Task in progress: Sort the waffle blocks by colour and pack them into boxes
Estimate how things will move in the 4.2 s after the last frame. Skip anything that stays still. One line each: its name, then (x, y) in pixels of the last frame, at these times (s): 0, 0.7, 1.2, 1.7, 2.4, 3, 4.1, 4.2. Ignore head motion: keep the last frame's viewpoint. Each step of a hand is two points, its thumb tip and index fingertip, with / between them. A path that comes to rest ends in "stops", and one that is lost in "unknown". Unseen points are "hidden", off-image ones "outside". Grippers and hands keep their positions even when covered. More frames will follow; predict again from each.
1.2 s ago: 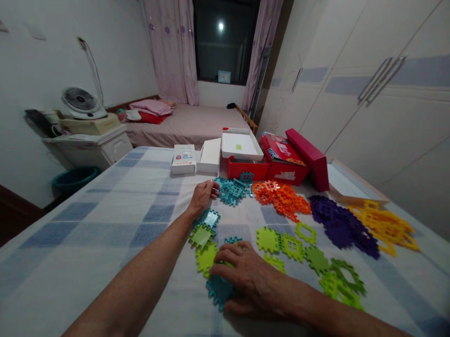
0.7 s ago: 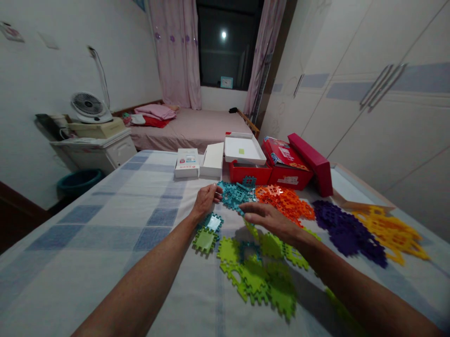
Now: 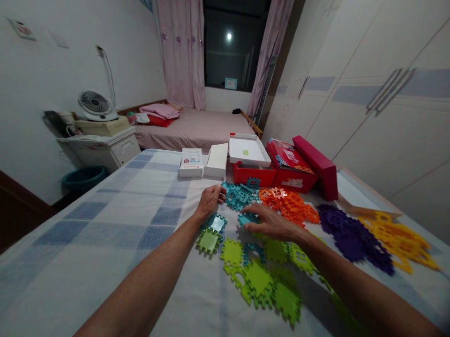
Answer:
green square waffle block: (248, 214) (257, 233) (276, 254) stops
handful of green waffle blocks: (368, 312) (368, 312) (368, 312) (356, 311) (366, 306) (364, 306) (297, 258) (297, 258)
right hand: (246, 227)/(241, 214) (253, 245)/(247, 228) (318, 277)/(308, 249) (357, 324)/(354, 282) (360, 318)/(359, 288) (358, 313)/(366, 294) (311, 242)/(311, 232) (310, 243)/(311, 232)

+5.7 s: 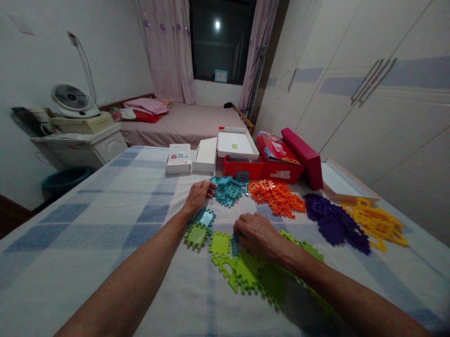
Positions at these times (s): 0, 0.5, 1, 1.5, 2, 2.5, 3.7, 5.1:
teal arch waffle block: (238, 243) (241, 177) hidden hidden hidden hidden hidden hidden
teal square waffle block: (205, 217) (205, 217) (211, 220) (219, 183) hidden hidden hidden hidden
teal waffle block: hidden hidden (195, 225) (195, 225) (195, 225) (195, 225) (203, 242) hidden
left hand: (213, 178)/(216, 189) (210, 177)/(215, 187) (201, 172)/(210, 181) (200, 172)/(209, 181) (196, 170)/(208, 180) (196, 170)/(208, 180) (197, 171)/(209, 182) (226, 235)/(230, 225)
right hand: (243, 235)/(239, 234) (241, 181)/(240, 175) (213, 223)/(206, 213) (220, 191)/(217, 185) (204, 233)/(203, 225) (215, 225)/(206, 220) (201, 250)/(204, 230) (310, 266)/(313, 248)

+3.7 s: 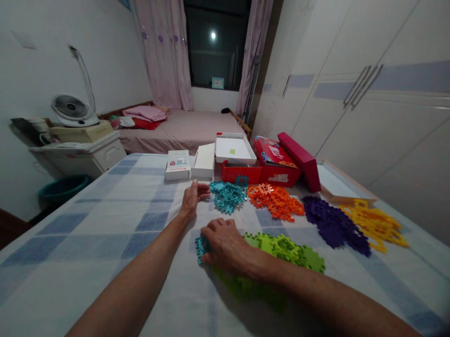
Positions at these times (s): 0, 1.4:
pile of green waffle blocks: (271, 260) (263, 270)
left hand: (195, 177)/(208, 188) (225, 242)/(229, 231)
right hand: (201, 258)/(204, 237) (311, 271)/(312, 251)

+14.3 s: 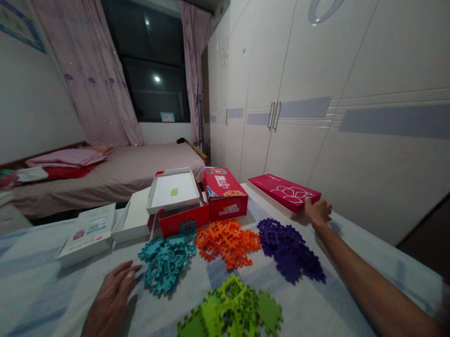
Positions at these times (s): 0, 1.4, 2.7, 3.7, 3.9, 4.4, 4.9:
crimson box lid: (283, 191) (310, 199) stops
red printed box with hinged lid: (224, 193) (236, 190) (257, 195) stops
bunch of purple waffle blocks: (285, 243) (285, 243) (285, 243) (284, 246) (283, 245) (300, 224) (258, 191)
right hand: (304, 197)/(313, 196) (264, 185)/(261, 183) (296, 184)/(299, 186) (272, 233)/(274, 222) (273, 233)/(275, 223) (292, 214)/(295, 212) (260, 173)/(262, 177)

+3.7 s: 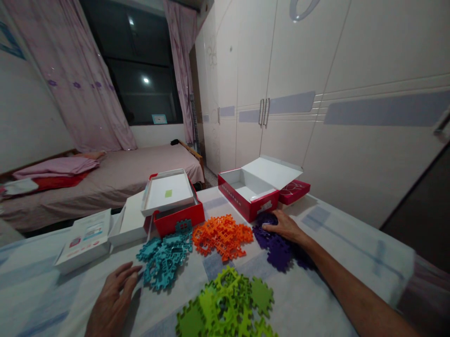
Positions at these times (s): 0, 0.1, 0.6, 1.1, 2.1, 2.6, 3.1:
bunch of purple waffle blocks: (276, 236) (275, 235) (288, 214) (249, 186) (243, 188) stops
bunch of purple waffle blocks: (285, 258) (285, 258) (285, 258) (285, 258) (286, 264) (295, 262) (259, 182)
right hand: (265, 225)/(266, 215) (265, 225)/(267, 216) (282, 205)/(285, 204) (250, 169)/(253, 173) (283, 257)/(282, 241) (291, 245)/(290, 243) (258, 166)/(258, 169)

